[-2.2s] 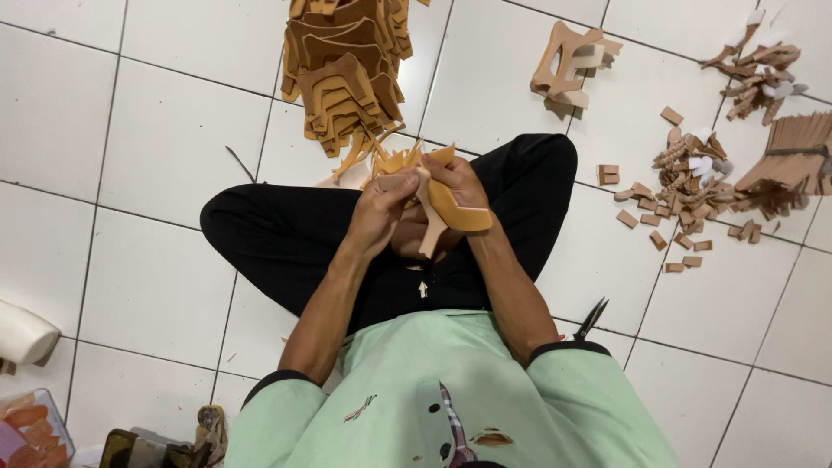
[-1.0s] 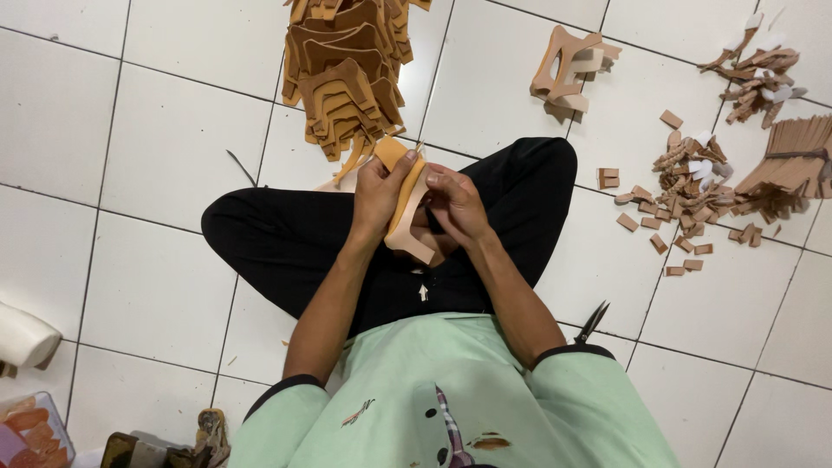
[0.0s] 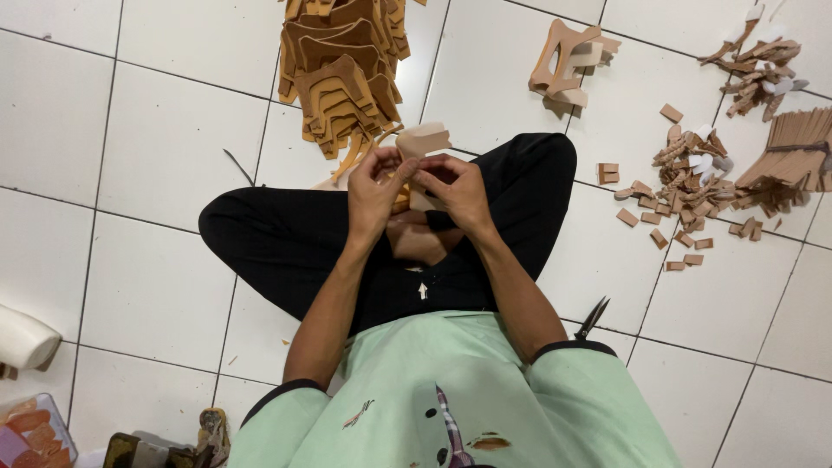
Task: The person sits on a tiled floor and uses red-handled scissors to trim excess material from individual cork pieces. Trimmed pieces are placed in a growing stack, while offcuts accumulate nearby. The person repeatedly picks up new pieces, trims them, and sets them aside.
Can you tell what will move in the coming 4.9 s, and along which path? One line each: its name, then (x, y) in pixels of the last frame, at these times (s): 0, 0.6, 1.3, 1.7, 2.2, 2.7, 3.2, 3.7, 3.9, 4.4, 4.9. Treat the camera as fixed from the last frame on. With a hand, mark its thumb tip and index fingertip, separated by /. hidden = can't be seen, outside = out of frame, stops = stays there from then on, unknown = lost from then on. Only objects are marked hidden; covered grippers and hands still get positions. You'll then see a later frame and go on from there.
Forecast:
tan and orange U-shaped piece: (419, 162) (542, 73) (616, 71) (589, 87) stops
tan and orange U-shaped piece: (331, 72) (331, 72) (341, 76) (331, 82) (436, 168) (432, 170) (392, 147) (393, 199) (392, 197) (400, 165) (423, 166)
left hand: (411, 161)/(405, 152) (422, 173)/(420, 154) (333, 60)/(335, 34) (325, 73)/(327, 42) (421, 148)/(419, 142) (392, 152)/(405, 147) (398, 170)/(363, 138) (398, 151)/(398, 158) (390, 150)/(384, 154) (381, 150)/(380, 141) (421, 162)/(420, 157)
right hand: (418, 176)/(417, 167) (528, 69)/(531, 70) (591, 50)/(609, 65) (586, 68)/(613, 78) (434, 168)/(450, 136) (430, 133)/(415, 146) (419, 144)/(419, 130) (412, 171)/(396, 165) (407, 173)/(393, 163) (397, 175)/(402, 169) (421, 175)/(424, 170)

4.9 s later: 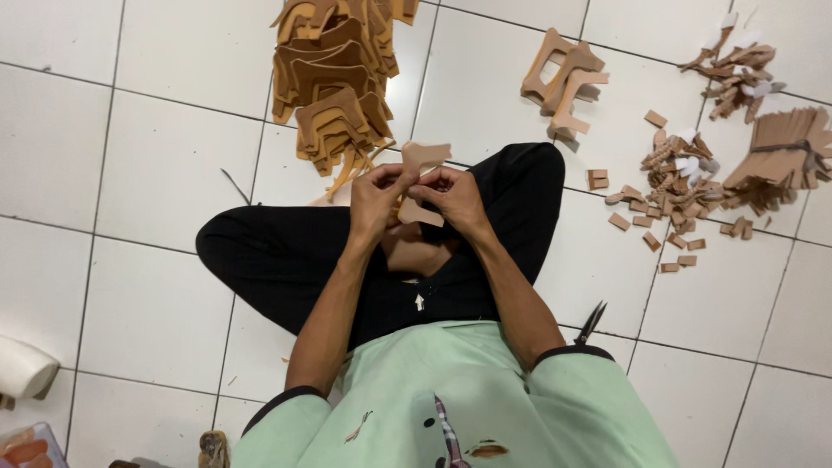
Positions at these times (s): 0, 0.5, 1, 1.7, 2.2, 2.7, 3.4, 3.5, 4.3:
tan and orange U-shaped piece: (416, 179) (590, 54) (570, 74) stops
tan and orange U-shaped piece: (329, 105) (329, 105) (332, 106) (416, 179) (383, 177) (416, 186) (395, 141) (391, 150) (389, 186)
left hand: (413, 175)/(413, 171) (381, 171)/(381, 163) (341, 106)/(340, 87) (405, 149)/(400, 142) (369, 144)/(367, 140) (396, 162)/(407, 158) (371, 152)/(344, 133) (385, 154)/(348, 130) (386, 136)/(382, 150)
right hand: (415, 188)/(417, 183) (576, 59)/(581, 60) (521, 97)/(536, 92) (402, 142)/(406, 149) (379, 172)/(384, 142) (397, 140)/(395, 157) (413, 135)/(415, 132) (409, 141)/(413, 137) (401, 151)/(389, 145)

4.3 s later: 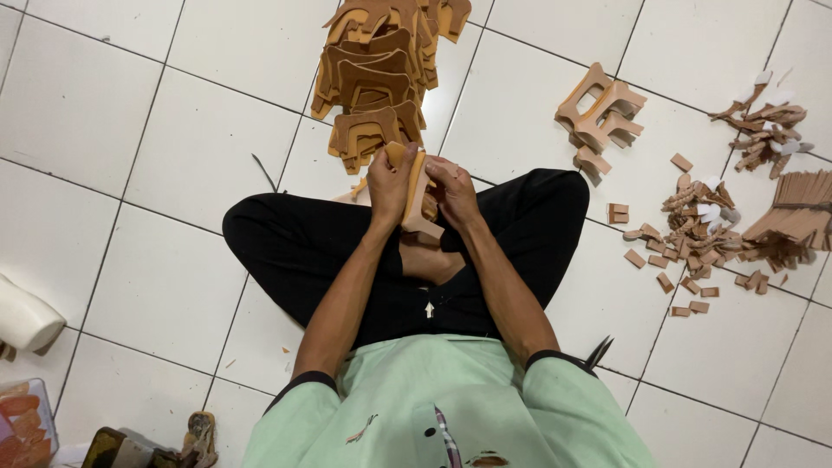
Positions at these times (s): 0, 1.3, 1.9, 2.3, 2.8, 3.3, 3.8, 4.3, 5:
tan and orange U-shaped piece: (413, 192) (418, 184) (593, 98) (607, 109) stops
tan and orange U-shaped piece: (365, 120) (365, 120) (368, 114) (376, 117) (430, 214) (394, 161) (395, 205) (402, 208) (416, 180)
left hand: (417, 144)/(411, 158) (415, 169)/(411, 162) (382, 106)/(386, 93) (389, 111)/(390, 90) (406, 189)/(413, 184) (361, 178)/(364, 166) (396, 167)/(395, 172) (398, 181)/(387, 164) (409, 190)/(407, 184)
right hand: (429, 161)/(417, 154) (412, 190)/(415, 187) (582, 91)/(587, 93) (602, 109)/(610, 113) (417, 169)/(416, 175) (427, 169)/(419, 156) (414, 186)/(407, 178) (411, 189)/(407, 180) (412, 203)/(415, 200)

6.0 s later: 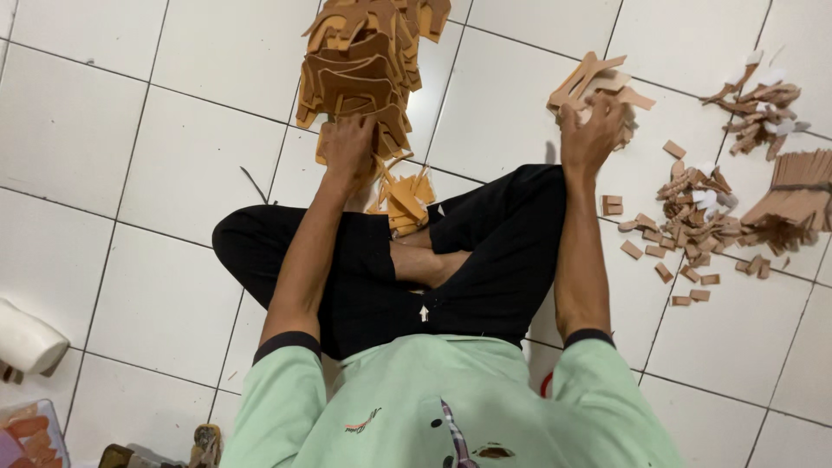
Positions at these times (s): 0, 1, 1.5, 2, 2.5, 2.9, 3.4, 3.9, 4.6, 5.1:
tan and orange U-shaped piece: (603, 94) (600, 113) (600, 113) (600, 113) (600, 113) (600, 113) (600, 113) hidden hidden hidden
tan and orange U-shaped piece: (358, 125) (419, 179) (390, 154) (396, 194) (401, 130) (401, 148) (416, 140) (559, 110) (602, 100) (602, 100)
tan and orange U-shaped piece: hidden hidden hidden hidden hidden hidden (366, 122) (366, 122) (384, 110) (422, 208)
left hand: (373, 140)/(376, 112) (382, 170)/(394, 160) (409, 168)/(380, 141) (406, 148)/(408, 160) (389, 127)/(385, 109) (389, 142)/(379, 125) (406, 172)/(390, 148) (396, 186)/(393, 171) (383, 110)/(389, 80) (404, 181)/(409, 178)
right hand: (565, 98)/(588, 93) (423, 141)/(406, 167) (418, 153)/(418, 146) (421, 168)/(406, 163) (402, 141)/(408, 122) (408, 148)/(410, 139) (417, 139)/(421, 132) (560, 97)/(560, 97) (579, 125)/(583, 122) (415, 168)/(413, 168)

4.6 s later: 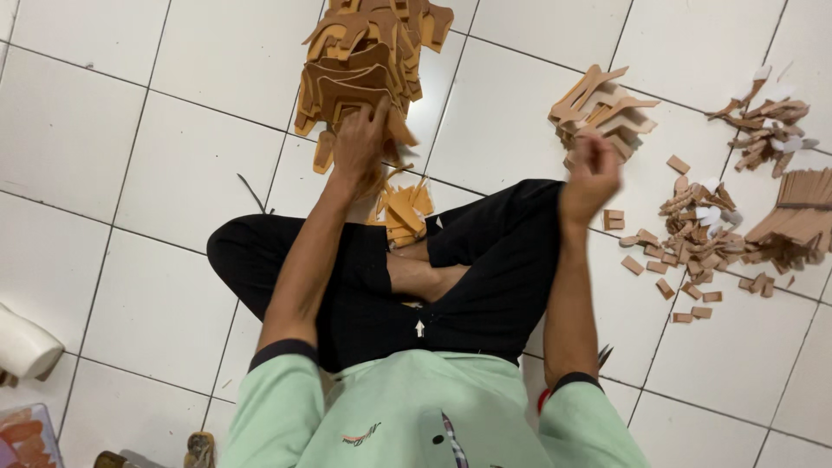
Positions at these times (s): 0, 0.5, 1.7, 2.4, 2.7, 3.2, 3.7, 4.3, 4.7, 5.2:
tan and orange U-shaped piece: (383, 120) (420, 220) (389, 211) (399, 183) (400, 174) (412, 191) (436, 179) (611, 120) (615, 117) (606, 130)
tan and orange U-shaped piece: hidden hidden hidden hidden hidden hidden hidden hidden (355, 140) (358, 105)
left hand: (383, 119)/(389, 89) (403, 192)/(407, 188) (395, 165)/(400, 176) (399, 176)/(395, 164) (381, 163)/(384, 153) (400, 187)/(395, 170) (419, 204)/(419, 199) (391, 210)/(396, 204) (370, 137)/(365, 124) (383, 88)/(379, 58)
right hand: (581, 138)/(585, 135) (414, 179)/(412, 178) (419, 187)/(406, 176) (405, 185)/(405, 171) (402, 193)/(403, 182) (406, 200)/(410, 195) (431, 185)/(434, 184) (586, 112)/(597, 121) (601, 110)/(621, 125) (571, 127)/(587, 125)

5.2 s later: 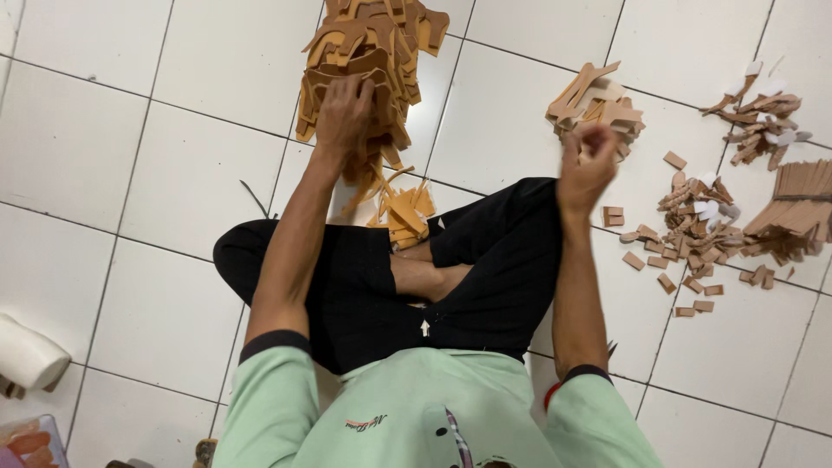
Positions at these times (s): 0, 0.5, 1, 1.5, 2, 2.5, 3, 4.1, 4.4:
tan and orange U-shaped piece: (358, 110) (424, 197) (433, 191) (396, 170) (393, 205) (402, 204) (408, 180) (623, 101) (608, 107)
left hand: (382, 93)/(377, 63) (406, 184)/(404, 167) (381, 177)/(396, 165) (398, 188)/(362, 154) (385, 161)/(396, 171) (406, 167)/(408, 177) (391, 174)/(391, 163) (388, 136)/(377, 115) (372, 117)/(374, 90)
right hand: (568, 126)/(583, 124) (415, 173)/(416, 161) (430, 156)/(411, 160) (425, 164)/(427, 144) (422, 182)/(403, 170) (422, 186)/(405, 178) (408, 190)/(412, 179) (607, 97)/(615, 104) (607, 114)/(619, 121)

